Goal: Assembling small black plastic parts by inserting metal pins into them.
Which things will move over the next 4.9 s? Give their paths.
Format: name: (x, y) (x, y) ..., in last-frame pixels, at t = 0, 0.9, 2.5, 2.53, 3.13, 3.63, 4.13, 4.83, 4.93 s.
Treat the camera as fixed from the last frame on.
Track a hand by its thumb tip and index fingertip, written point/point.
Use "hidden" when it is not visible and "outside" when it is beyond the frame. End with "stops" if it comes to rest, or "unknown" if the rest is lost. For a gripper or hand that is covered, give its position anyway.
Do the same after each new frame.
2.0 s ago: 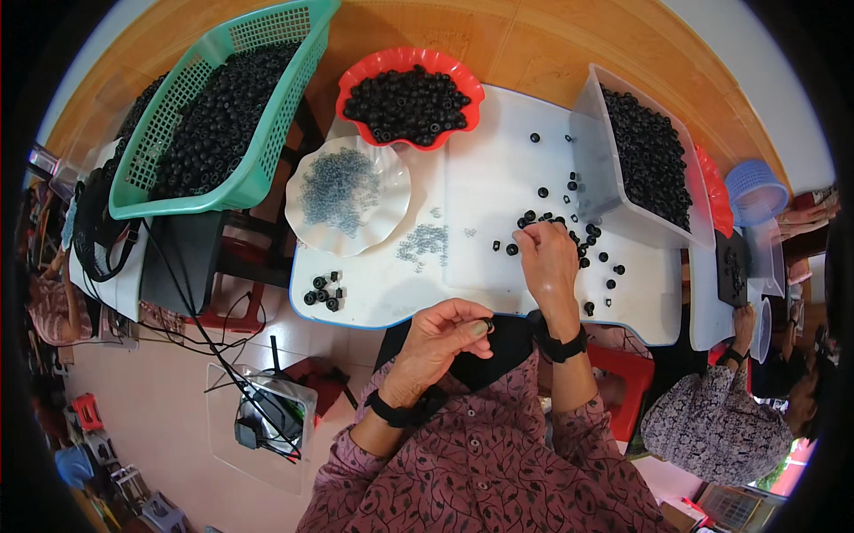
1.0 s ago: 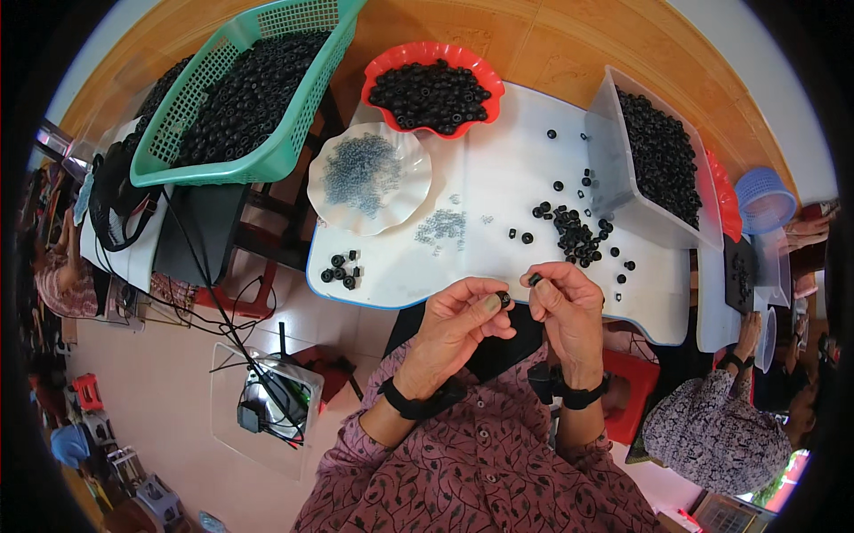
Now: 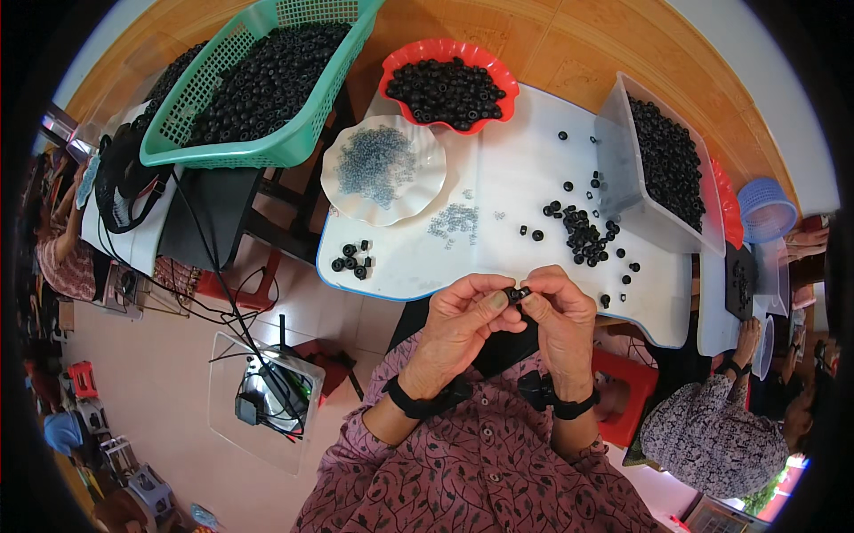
black round plastic cap: (511, 294) (512, 297) hidden hidden hidden (501, 288) (493, 283) hidden hidden
left hand: (496, 294)/(509, 282) (499, 299)/(509, 282) (506, 301)/(510, 288) (506, 301)/(509, 288) (505, 300)/(513, 288) (491, 286)/(505, 277) (478, 274)/(495, 264) (474, 279)/(487, 272) (472, 280)/(484, 272)
right hand: (524, 298)/(527, 287) (524, 300)/(529, 291) (513, 307)/(518, 299) (514, 308)/(518, 300) (496, 297)/(503, 277) (495, 288)/(501, 265) (506, 288)/(504, 265) (536, 137)/(543, 127) (537, 170)/(543, 159)

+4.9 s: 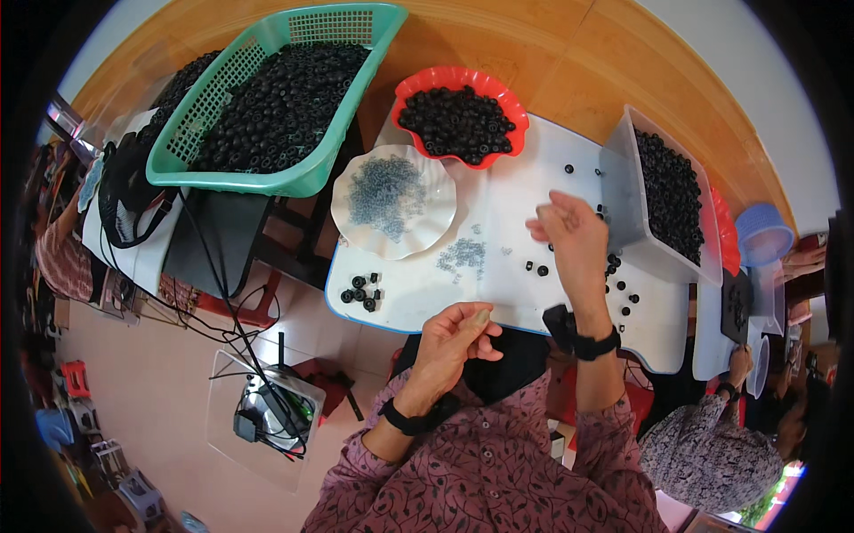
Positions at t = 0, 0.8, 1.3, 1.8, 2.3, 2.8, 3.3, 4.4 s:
black round plastic cap: (543, 270) (543, 270) (543, 270) (543, 270) (544, 280) (544, 290) (539, 302) (534, 318)
small silver metal pin: hidden hidden (503, 309) (535, 309) (552, 309) (556, 305) (561, 311) (542, 312)
left hand: (480, 313)/(491, 305) (459, 288)/(453, 280) (491, 309)/(490, 308) (528, 301)/(526, 300) (535, 280)/(542, 264) (540, 295)/(545, 277) (534, 309)/(542, 289) (528, 324)/(533, 305)
right hand: (547, 208)/(552, 195) (510, 321)/(512, 312) (517, 320)/(516, 309) (543, 316)/(546, 310) (554, 312)/(558, 307) (557, 313)/(562, 306) (562, 318)/(569, 306) (543, 326)/(550, 313)

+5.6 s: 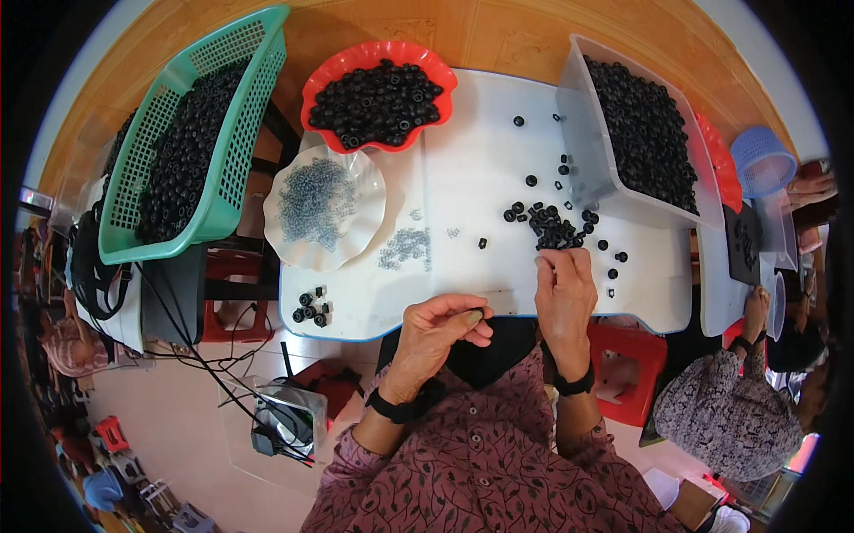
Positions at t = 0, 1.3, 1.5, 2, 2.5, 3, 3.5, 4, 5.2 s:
small black plastic insert: hidden (498, 270) (489, 284) (481, 300) (488, 306) (489, 313) (484, 320) stops
left hand: (475, 313)/(485, 301) (463, 312)/(475, 299) (462, 308)/(472, 290) (464, 310)/(474, 295) (459, 311)/(474, 296) (454, 318)/(472, 298) (456, 324)/(471, 305) stops
right hand: (545, 262)/(548, 257) (511, 279)/(511, 265) (501, 292)/(501, 281) (489, 308)/(488, 294) (492, 312)/(492, 301) (492, 320)/(493, 309) (486, 327)/(488, 315) stops

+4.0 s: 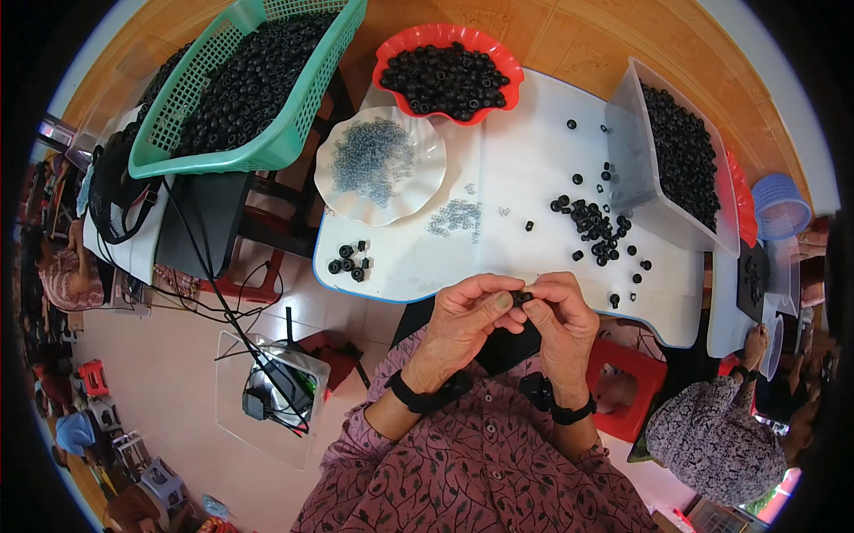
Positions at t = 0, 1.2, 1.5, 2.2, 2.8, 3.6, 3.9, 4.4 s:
black round plastic cap: (516, 297) (515, 295) (515, 296) (515, 297) (514, 297) (498, 296) (487, 293) (494, 300)
left hand: (503, 296)/(516, 281) (502, 295)/(512, 283) (501, 294)/(511, 283) (505, 300)/(509, 286) (504, 299)/(509, 286) (490, 294)/(504, 285) (480, 295)/(492, 283) (474, 301)/(495, 285)
right hand: (528, 303)/(531, 291) (528, 298)/(531, 290) (525, 300)/(529, 291) (520, 305)/(525, 296) (533, 306)/(531, 287) (479, 312)/(491, 268) (474, 310)/(482, 269) (479, 318)/(495, 272)

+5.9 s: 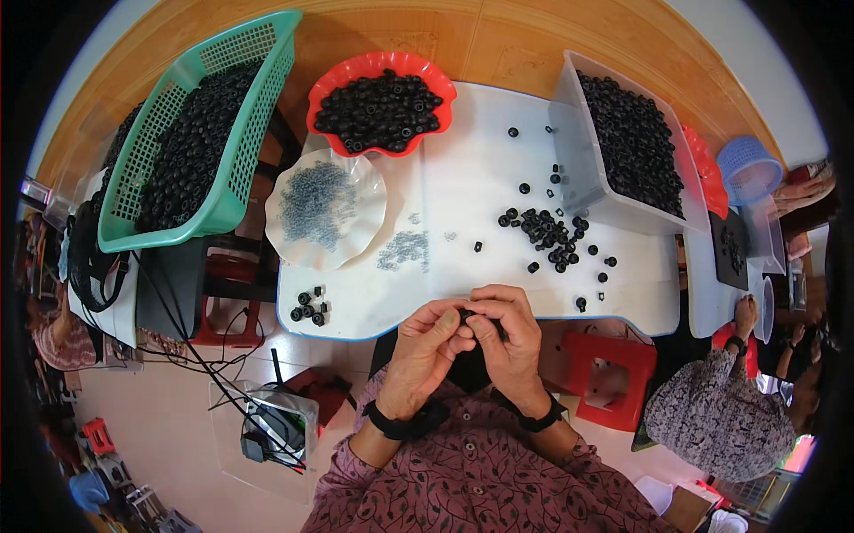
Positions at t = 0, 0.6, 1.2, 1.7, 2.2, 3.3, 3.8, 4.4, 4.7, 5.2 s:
small black plastic insert: (471, 316) (493, 234) stops
small black plastic insert: hidden hidden hidden hidden hidden (484, 311) (473, 317) (473, 320) stops
right hand: (474, 316)/(473, 304) (520, 244)/(521, 235) (528, 240)/(525, 224) (520, 246)/(525, 240) (514, 248)/(517, 245) (487, 319)/(486, 304) (477, 326)/(476, 313) (476, 327)/(476, 313) (472, 329)/(477, 316) (476, 327)/(481, 318)

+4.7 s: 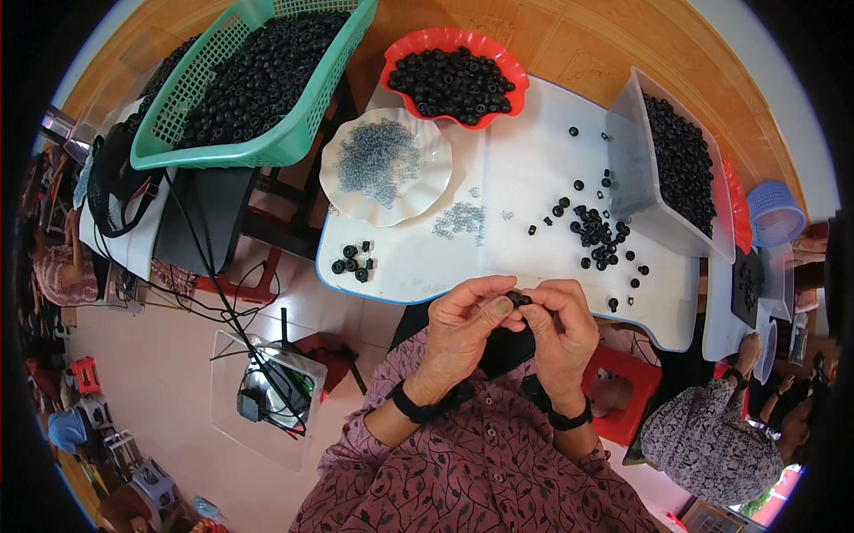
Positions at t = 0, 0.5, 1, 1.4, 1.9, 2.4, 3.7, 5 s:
black round plastic cap: (514, 298) (517, 302) (516, 303) (517, 305) (512, 304) (507, 304) (499, 310) (514, 312)
small black plastic insert: (524, 300) (526, 303) (526, 305) (525, 306) (524, 314) (523, 323) (504, 316) (519, 317)
left hand: (503, 303)/(510, 281) (506, 304)/(513, 290) (506, 305)/(515, 290) (507, 307)/(515, 295) (513, 318)/(516, 304) (500, 311)/(510, 294) (490, 319)/(498, 292) (512, 325)/(512, 300)
right hand: (523, 305)/(530, 293) (527, 304)/(535, 296) (528, 307)/(536, 299) (526, 308)/(537, 301) (515, 326)/(530, 313) (524, 329)/(535, 307) (502, 329)/(513, 299) (523, 317)/(528, 308)

